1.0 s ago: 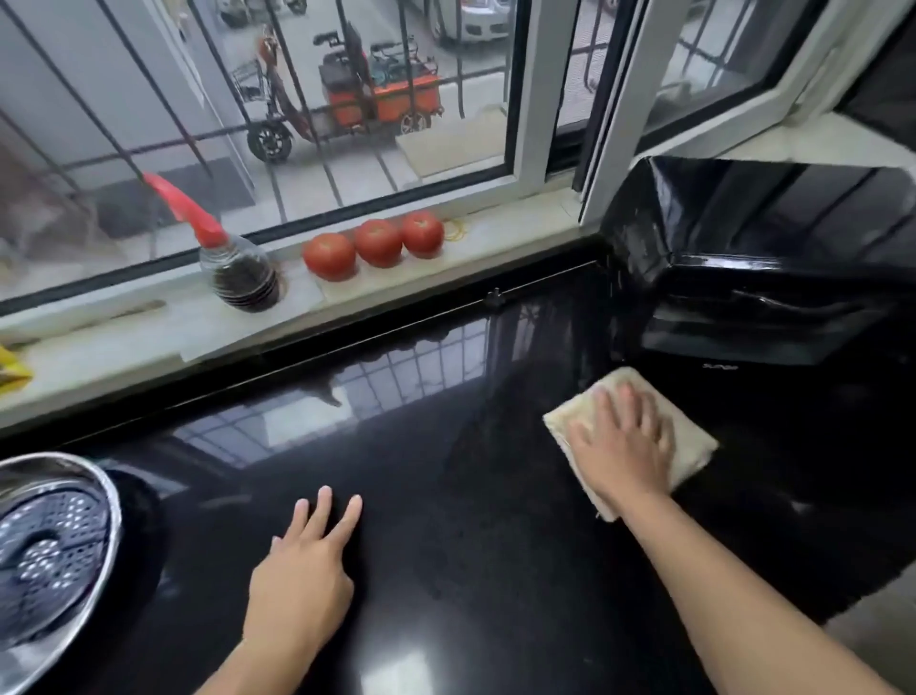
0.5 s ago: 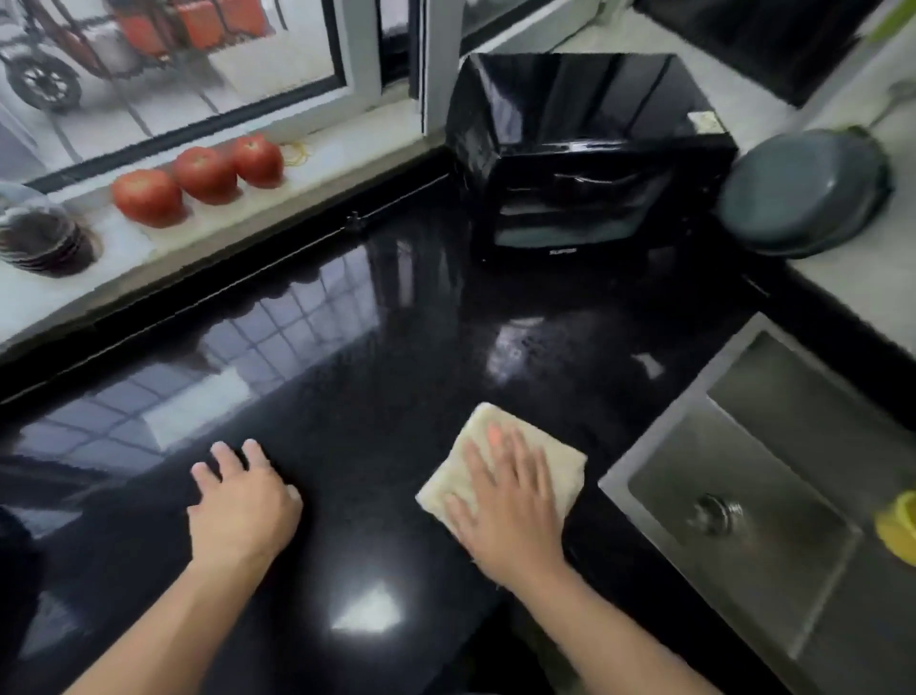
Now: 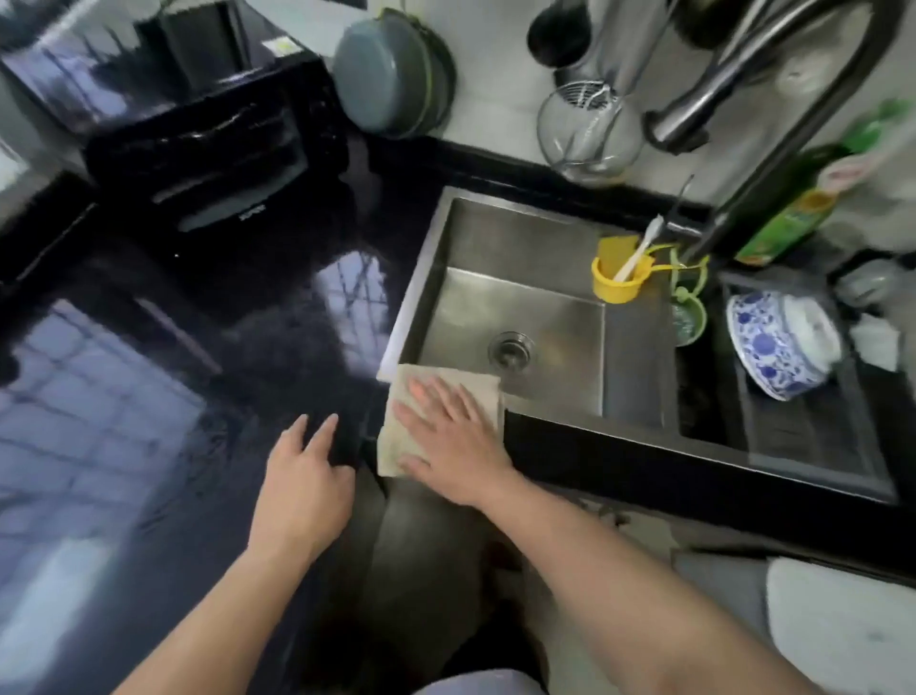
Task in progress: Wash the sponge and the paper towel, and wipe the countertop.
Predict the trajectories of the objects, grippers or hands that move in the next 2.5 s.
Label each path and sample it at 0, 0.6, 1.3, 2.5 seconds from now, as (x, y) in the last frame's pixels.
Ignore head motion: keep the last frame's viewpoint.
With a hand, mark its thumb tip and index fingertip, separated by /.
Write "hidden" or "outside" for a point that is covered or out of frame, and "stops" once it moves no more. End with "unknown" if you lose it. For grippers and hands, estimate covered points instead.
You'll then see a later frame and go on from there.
cream folded cleaning cloth: (441, 421) (704, 478) hidden hidden
black toaster oven: (186, 129) (186, 129) (186, 129) (218, 179)
left hand: (338, 466)/(326, 416) (504, 494)/(491, 439) (186, 247)/(131, 236) (217, 324)/(140, 279)
right hand: (404, 456)/(403, 404) (663, 493)/(655, 445) (380, 216)/(377, 204) (366, 218)/(379, 170)

